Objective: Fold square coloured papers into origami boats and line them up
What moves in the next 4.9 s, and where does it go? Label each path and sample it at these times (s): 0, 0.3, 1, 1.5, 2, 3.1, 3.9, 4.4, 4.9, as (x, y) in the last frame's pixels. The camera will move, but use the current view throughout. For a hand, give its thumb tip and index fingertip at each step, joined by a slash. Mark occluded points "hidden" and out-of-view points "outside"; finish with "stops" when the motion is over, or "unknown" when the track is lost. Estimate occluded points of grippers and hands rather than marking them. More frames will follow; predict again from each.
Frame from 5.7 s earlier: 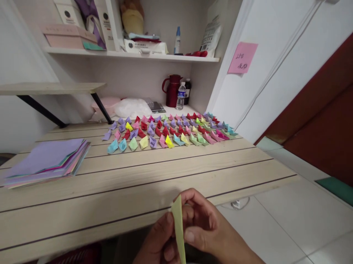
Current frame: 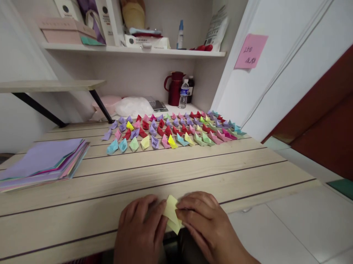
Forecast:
pale yellow origami paper: (173, 213) (174, 214) (175, 214) (175, 215) (175, 214) (174, 214) (186, 214) (197, 214) (183, 213)
left hand: (158, 214)/(167, 201) (160, 219)/(171, 204) (160, 218)/(172, 210) (161, 213)/(162, 211) (160, 212)/(163, 217) (156, 230)/(172, 209) unknown
right hand: (186, 217)/(176, 218) (186, 217)/(176, 217) (187, 217)/(176, 215) (176, 204)/(178, 207) (177, 199)/(181, 204) (193, 228)/(172, 210) unknown

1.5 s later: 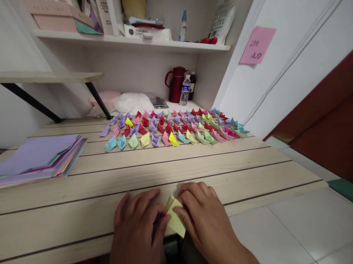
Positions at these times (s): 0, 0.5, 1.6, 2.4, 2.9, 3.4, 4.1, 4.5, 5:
pale yellow origami paper: (175, 216) (175, 215) (174, 215) (188, 216) (200, 217) (185, 215) (177, 220) stops
left hand: (160, 214)/(161, 212) (160, 213)/(163, 218) (155, 232)/(172, 210) unknown
right hand: (177, 204)/(178, 208) (178, 199)/(182, 205) (194, 230)/(172, 212) unknown

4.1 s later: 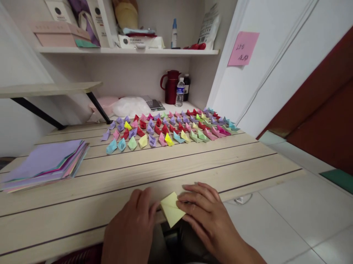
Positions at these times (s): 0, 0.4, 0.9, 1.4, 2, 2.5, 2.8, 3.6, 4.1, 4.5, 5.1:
left hand: (150, 202)/(155, 196) (158, 219)/(169, 206) (165, 218)/(169, 205) (159, 214)/(170, 208) (161, 210)/(169, 206) (161, 217)/(170, 204) (161, 221)/(166, 204) (153, 226)/(166, 214) (160, 215)/(163, 219) (160, 211)/(160, 219) (160, 207)/(159, 209)
right hand: (188, 212)/(175, 203) (190, 215)/(179, 202) (180, 208)/(174, 204) (179, 208)/(172, 203) (182, 201)/(176, 205) (183, 208)/(175, 205) (186, 210)/(180, 213) (185, 217)/(172, 210) (180, 209)/(175, 210) (175, 203)/(177, 209) (173, 203)/(178, 209)

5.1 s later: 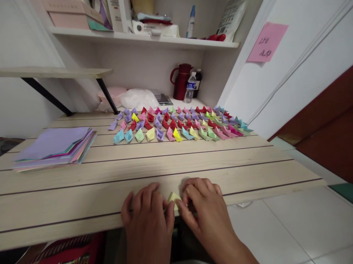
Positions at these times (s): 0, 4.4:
left hand: (165, 201)/(165, 203) (158, 220)/(165, 203)
right hand: (180, 198)/(185, 205) (185, 221)/(173, 213)

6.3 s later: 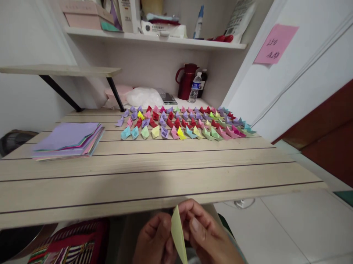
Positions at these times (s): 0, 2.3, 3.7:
pale yellow origami paper: (178, 233) (182, 242) (175, 239)
left hand: (170, 217)/(171, 243) (178, 229)/(186, 242) (173, 228)/(184, 255)
right hand: (192, 223)/(176, 219) (186, 232)/(180, 238) (178, 246)/outside

